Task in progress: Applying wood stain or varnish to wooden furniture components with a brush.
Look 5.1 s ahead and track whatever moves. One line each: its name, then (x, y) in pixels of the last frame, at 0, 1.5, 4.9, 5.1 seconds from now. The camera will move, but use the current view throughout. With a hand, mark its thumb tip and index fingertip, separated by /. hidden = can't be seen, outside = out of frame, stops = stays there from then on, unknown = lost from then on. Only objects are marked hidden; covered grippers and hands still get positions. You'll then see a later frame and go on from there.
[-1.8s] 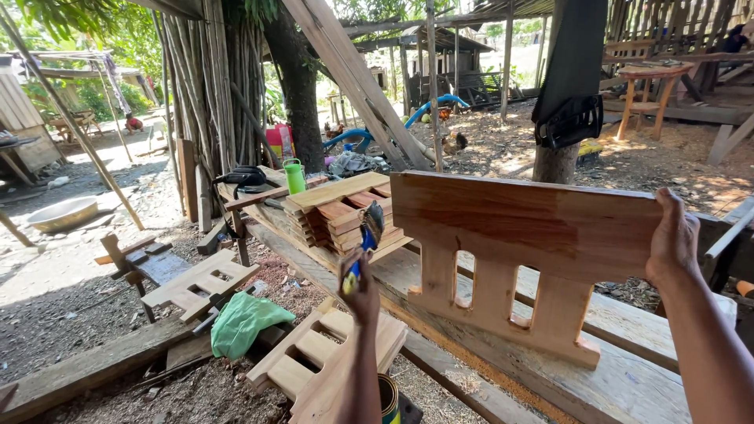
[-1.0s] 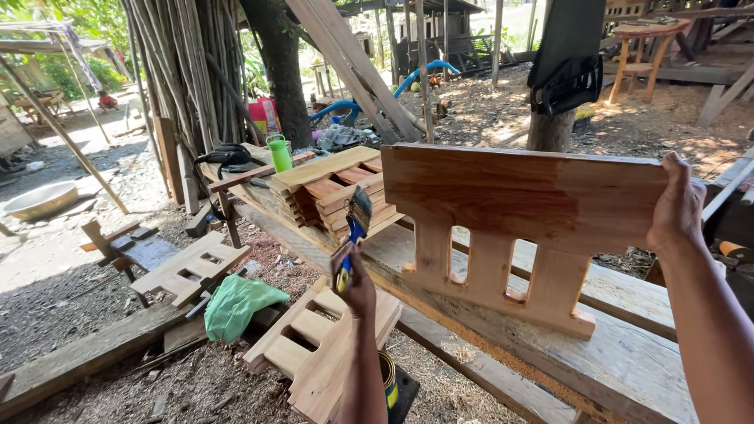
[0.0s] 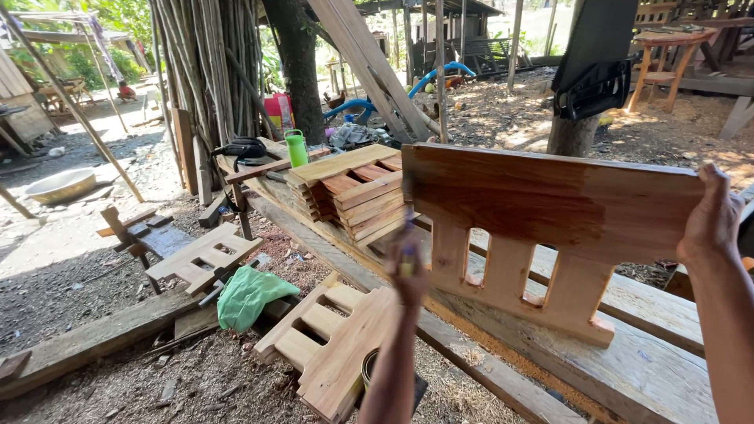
paintbrush with blue and yellow handle: (408, 221) (419, 205) (369, 218) (426, 229)
left hand: (418, 243)/(418, 239) (424, 223)/(427, 223) (379, 230)/(379, 225) (433, 248)/(433, 244)

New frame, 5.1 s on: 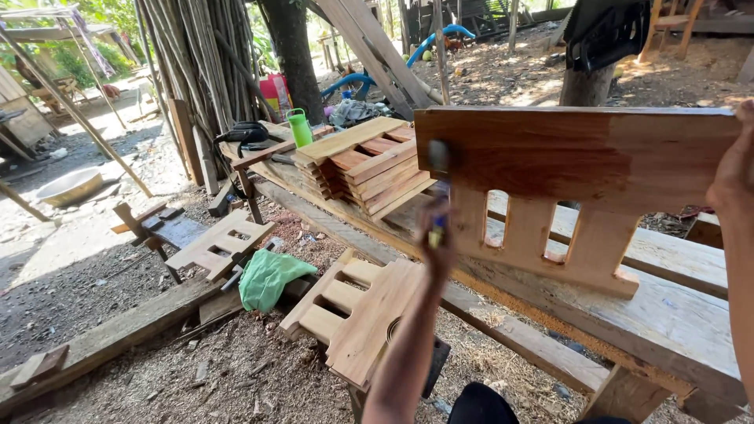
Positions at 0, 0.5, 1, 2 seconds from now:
paintbrush with blue and yellow handle: (439, 194) (402, 196) (475, 213) (490, 238)
left hand: (447, 213)/(447, 209) (407, 211)/(408, 206) (465, 229)/(468, 225) (467, 254)/(466, 251)
right hand: (730, 117)/(730, 113) (735, 106)/(744, 118) (748, 104)/(735, 118) (745, 107)/(727, 116)

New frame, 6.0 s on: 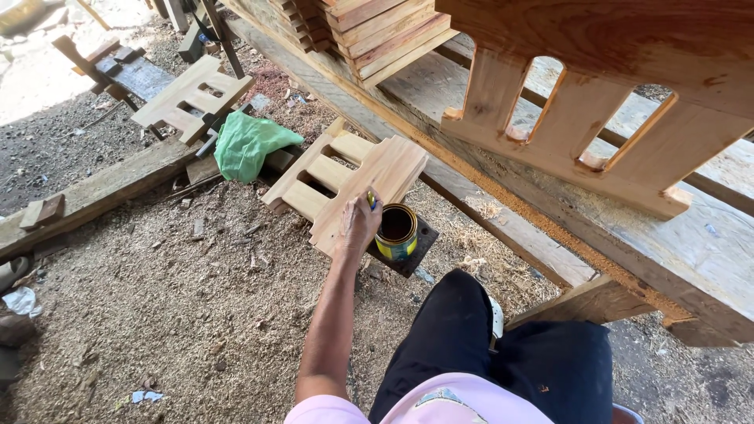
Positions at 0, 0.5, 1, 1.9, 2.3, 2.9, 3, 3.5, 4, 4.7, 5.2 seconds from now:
paintbrush with blue and yellow handle: (373, 205) (377, 210) (376, 207) (687, 69) (703, 26) outside outside outside outside outside outside
left hand: (377, 198)/(376, 198) (375, 200)/(376, 204) (376, 198)/(376, 201) (623, 96)/(616, 88) (658, 66)/(663, 49) outside outside outside outside outside outside

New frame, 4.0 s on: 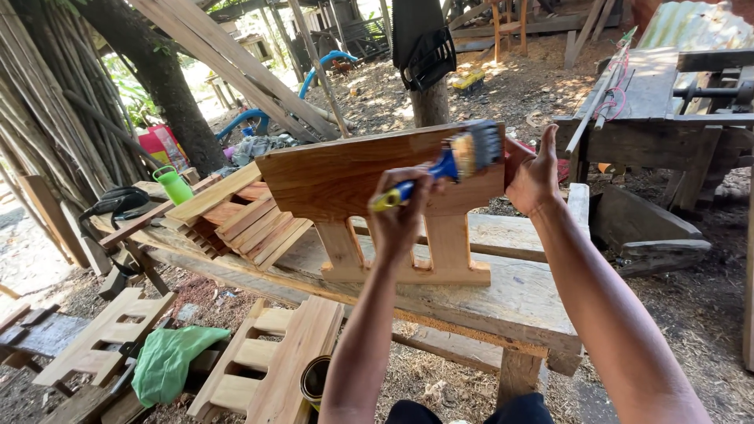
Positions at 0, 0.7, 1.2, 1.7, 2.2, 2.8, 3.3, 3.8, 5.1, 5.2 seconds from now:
paintbrush with blue and yellow handle: (442, 168) (442, 175) (443, 177) (425, 202) (478, 237) (474, 234) (427, 245) (441, 265) (512, 225) (510, 213)
left hand: (423, 183)/(421, 178) (427, 195)/(423, 189) (457, 205)/(458, 195) (418, 217)/(412, 210) (471, 258)/(464, 256) (458, 258)/(455, 252) (414, 266)/(410, 260) (430, 288)/(433, 288) (522, 255)/(522, 242) (517, 244)/(518, 235)
right hand: (558, 126)/(487, 133) (558, 127)/(487, 132) (562, 129)/(488, 133) (572, 133)/(494, 131) (574, 123)/(498, 134) (571, 89)/(491, 113) (565, 84)/(486, 117) (560, 83)/(484, 119) (550, 84)/(480, 118) (550, 83)/(480, 120)

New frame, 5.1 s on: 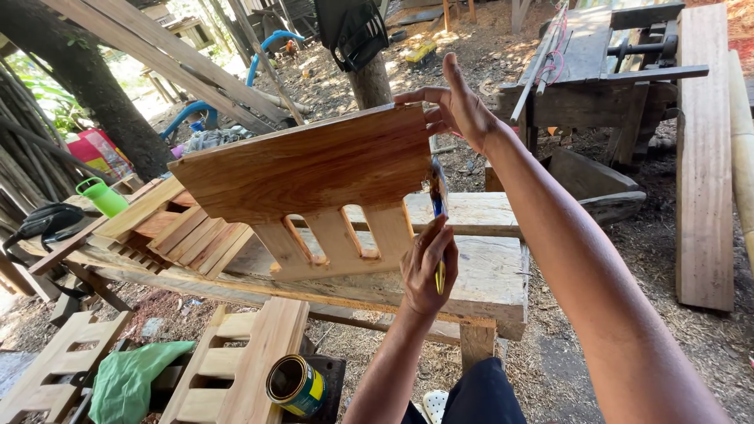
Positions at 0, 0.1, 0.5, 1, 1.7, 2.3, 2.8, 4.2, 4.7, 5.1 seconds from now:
paintbrush with blue and yellow handle: (438, 210) (434, 198) (386, 225) (318, 247) (373, 239) (314, 247) (364, 225) (288, 250) (283, 238) (279, 246)
left hand: (452, 238)/(448, 226) (445, 229)/(442, 220) (383, 260)/(378, 253) (330, 276)/(325, 272) (387, 261)/(383, 254) (323, 274)/(313, 270) (376, 253)/(370, 250) (306, 265)/(304, 262) (283, 255)/(280, 252) (300, 260)/(290, 260)
right hand: (456, 57)/(397, 99) (456, 57)/(398, 100) (455, 55)/(401, 89) (456, 58)/(398, 103) (457, 63)/(402, 101) (455, 65)/(400, 101) (454, 65)/(405, 90) (464, 70)/(416, 100) (465, 74)/(417, 102) (463, 78)/(416, 103)

